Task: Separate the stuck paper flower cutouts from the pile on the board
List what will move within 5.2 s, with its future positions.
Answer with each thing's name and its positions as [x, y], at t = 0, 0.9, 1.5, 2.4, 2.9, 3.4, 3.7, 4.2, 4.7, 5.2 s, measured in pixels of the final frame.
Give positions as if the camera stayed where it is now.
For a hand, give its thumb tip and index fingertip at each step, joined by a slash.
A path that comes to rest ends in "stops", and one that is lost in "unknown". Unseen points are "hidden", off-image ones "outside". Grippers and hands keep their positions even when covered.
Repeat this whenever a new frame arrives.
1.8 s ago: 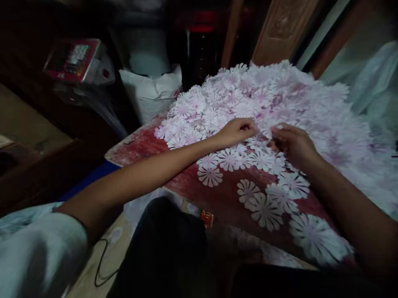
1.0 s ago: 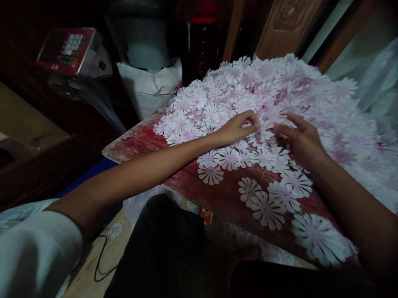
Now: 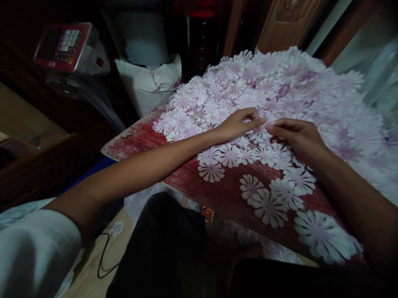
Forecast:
right hand: [259, 133]/[269, 130] [257, 131]/[267, 131] [256, 134]/[265, 133] [262, 132]/[267, 135] [260, 131]/[267, 132] [261, 133]/[266, 129] [262, 133]/[264, 129] [261, 137]/[267, 129] [262, 135]/[270, 131] [263, 129]/[277, 125]

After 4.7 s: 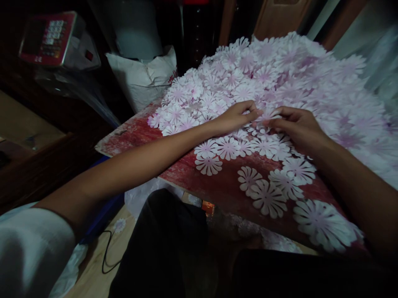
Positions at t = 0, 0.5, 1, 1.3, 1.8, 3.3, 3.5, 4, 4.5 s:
white and pink paper flower cutout stack: [264, 117] [267, 112] [269, 114] [272, 109] [272, 110] [274, 113] stops
left hand: [268, 113]/[253, 119] [266, 110]/[252, 118] [261, 133]/[261, 128] [271, 125]/[265, 119] [276, 117]/[264, 105] [274, 114]/[262, 125] [281, 113]/[262, 125] [284, 103]/[261, 127] [280, 100]/[260, 127]
right hand: [260, 126]/[268, 122] [261, 119]/[275, 115] [270, 114]/[293, 96] [270, 115]/[282, 100] [271, 117]/[274, 111] [273, 119]/[275, 111] stops

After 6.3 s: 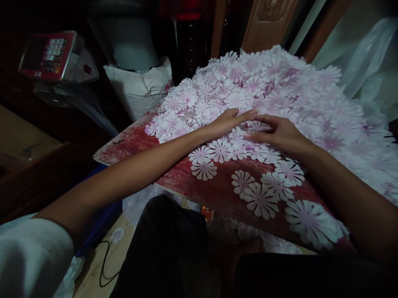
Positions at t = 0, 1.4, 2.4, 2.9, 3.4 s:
left hand: [263, 111]/[240, 123] [261, 128]/[254, 126] [256, 123]/[251, 127] [257, 124]/[250, 126] [258, 132]/[249, 128]
right hand: [242, 136]/[245, 122] [250, 126]/[257, 124] stops

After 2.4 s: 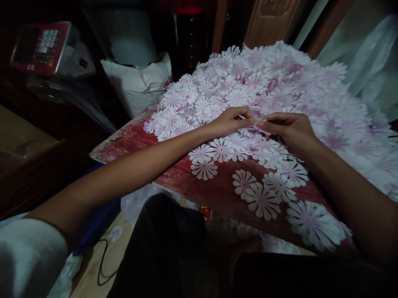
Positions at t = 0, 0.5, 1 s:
left hand: [258, 121]/[252, 125] [259, 121]/[252, 124] [260, 130]/[250, 126]

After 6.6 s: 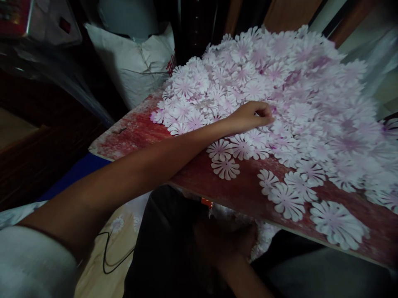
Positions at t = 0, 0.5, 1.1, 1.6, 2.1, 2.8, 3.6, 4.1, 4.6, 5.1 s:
white and pink paper flower cutout stack: [275, 118] [274, 117] [277, 112] [278, 109] [278, 112] [273, 114] [281, 114] [278, 114] [273, 116] [277, 113]
left hand: [274, 120]/[268, 123] [271, 124]/[269, 120] [283, 118]/[271, 115] [278, 114]/[269, 113] [275, 111]/[270, 113] [272, 115]/[266, 117] [296, 115]/[266, 118] [292, 116]/[266, 119] [273, 119]/[266, 120] [276, 113]/[266, 117]

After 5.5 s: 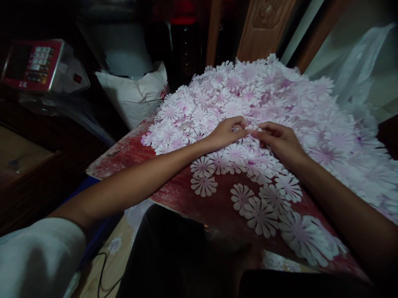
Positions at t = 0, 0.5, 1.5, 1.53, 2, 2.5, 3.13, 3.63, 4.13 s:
left hand: [252, 131]/[245, 133] [255, 130]/[248, 132] [250, 128]/[248, 122] [251, 129]/[249, 124] [258, 130]/[247, 133] [250, 127]/[246, 130] [254, 127]/[247, 134] [255, 132]/[251, 132] [257, 134]/[252, 132]
right hand: [246, 134]/[256, 131] [248, 130]/[256, 133] [248, 134]/[259, 141] [249, 135]/[259, 141] [254, 134]/[262, 142] [256, 133]/[263, 139] [258, 133]/[262, 138] [254, 136]/[264, 139] [248, 140]/[257, 145]

